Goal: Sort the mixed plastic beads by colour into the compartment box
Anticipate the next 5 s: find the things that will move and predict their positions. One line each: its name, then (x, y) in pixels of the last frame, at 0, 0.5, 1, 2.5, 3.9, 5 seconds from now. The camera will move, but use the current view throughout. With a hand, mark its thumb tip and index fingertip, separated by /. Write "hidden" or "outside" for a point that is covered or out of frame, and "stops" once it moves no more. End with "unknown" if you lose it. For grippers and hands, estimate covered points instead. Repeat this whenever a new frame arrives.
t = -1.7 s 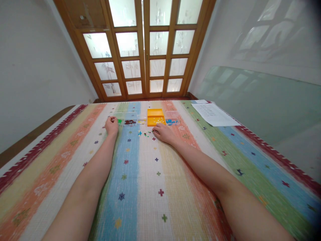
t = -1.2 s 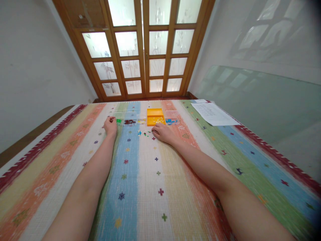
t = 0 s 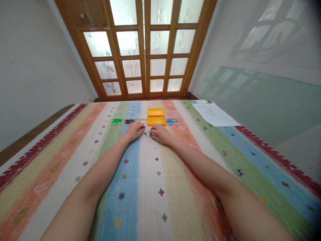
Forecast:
dark red plastic bead: (144, 128) (128, 122) (121, 121) hidden hidden hidden
dark red plastic bead: hidden (149, 128) (136, 118) hidden hidden hidden
dark red plastic bead: hidden hidden hidden (144, 131) (125, 120) (125, 123)
dark red plastic bead: hidden hidden hidden (146, 132) (148, 129) (135, 118)
left hand: (144, 130)/(146, 130) (131, 121)/(133, 122) (123, 120)/(125, 120) (143, 133)/(145, 132) (128, 120)/(129, 121) (127, 122)/(128, 122)
right hand: (151, 136)/(150, 136) (150, 130)/(150, 131) (135, 119)/(135, 119) (146, 133)/(146, 133) (148, 132)/(148, 132) (135, 119)/(135, 118)

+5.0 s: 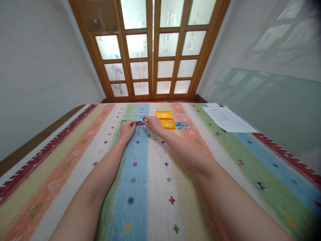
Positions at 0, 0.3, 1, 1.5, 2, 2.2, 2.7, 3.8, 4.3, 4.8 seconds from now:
green plastic bead: hidden hidden hidden hidden (139, 125) (125, 122) (122, 123) hidden hidden hidden
white plastic bead: hidden hidden hidden hidden hidden hidden (158, 133) (167, 124) hidden hidden
left hand: (135, 124)/(136, 124) (138, 126)/(139, 126) (154, 140)/(155, 137) (154, 140)/(156, 139) (141, 127)/(141, 126) (129, 122)/(129, 121) (125, 122)/(125, 122) (148, 135)/(150, 135) (152, 137)/(152, 138) (149, 133)/(149, 133)
right hand: (143, 121)/(144, 120) (144, 122)/(144, 122) (160, 133)/(159, 132) (160, 134)/(158, 134) (160, 134)/(158, 134) (159, 135)/(158, 135) (159, 135)/(157, 134) (167, 125)/(166, 124) (159, 133)/(158, 133) (157, 138)/(154, 139)

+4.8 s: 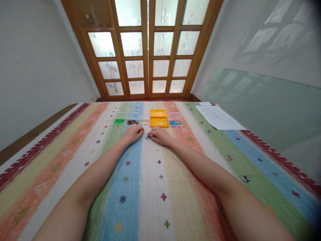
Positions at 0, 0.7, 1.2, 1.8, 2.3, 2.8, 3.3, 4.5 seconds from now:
blue plastic bead: hidden (153, 132) (161, 123) (167, 121) hidden hidden hidden hidden
left hand: (143, 131)/(143, 132) (141, 133)/(143, 133) (142, 133)/(142, 133) (142, 133)/(143, 134) (147, 129)/(148, 129) (151, 122)/(151, 122) (145, 128)/(145, 127) (144, 135)/(144, 135)
right hand: (150, 137)/(148, 137) (153, 134)/(153, 135) (161, 125)/(161, 125) (169, 122)/(167, 122) (163, 126)/(161, 125) (163, 126)/(161, 125) (149, 137)/(147, 136) (168, 122)/(166, 122)

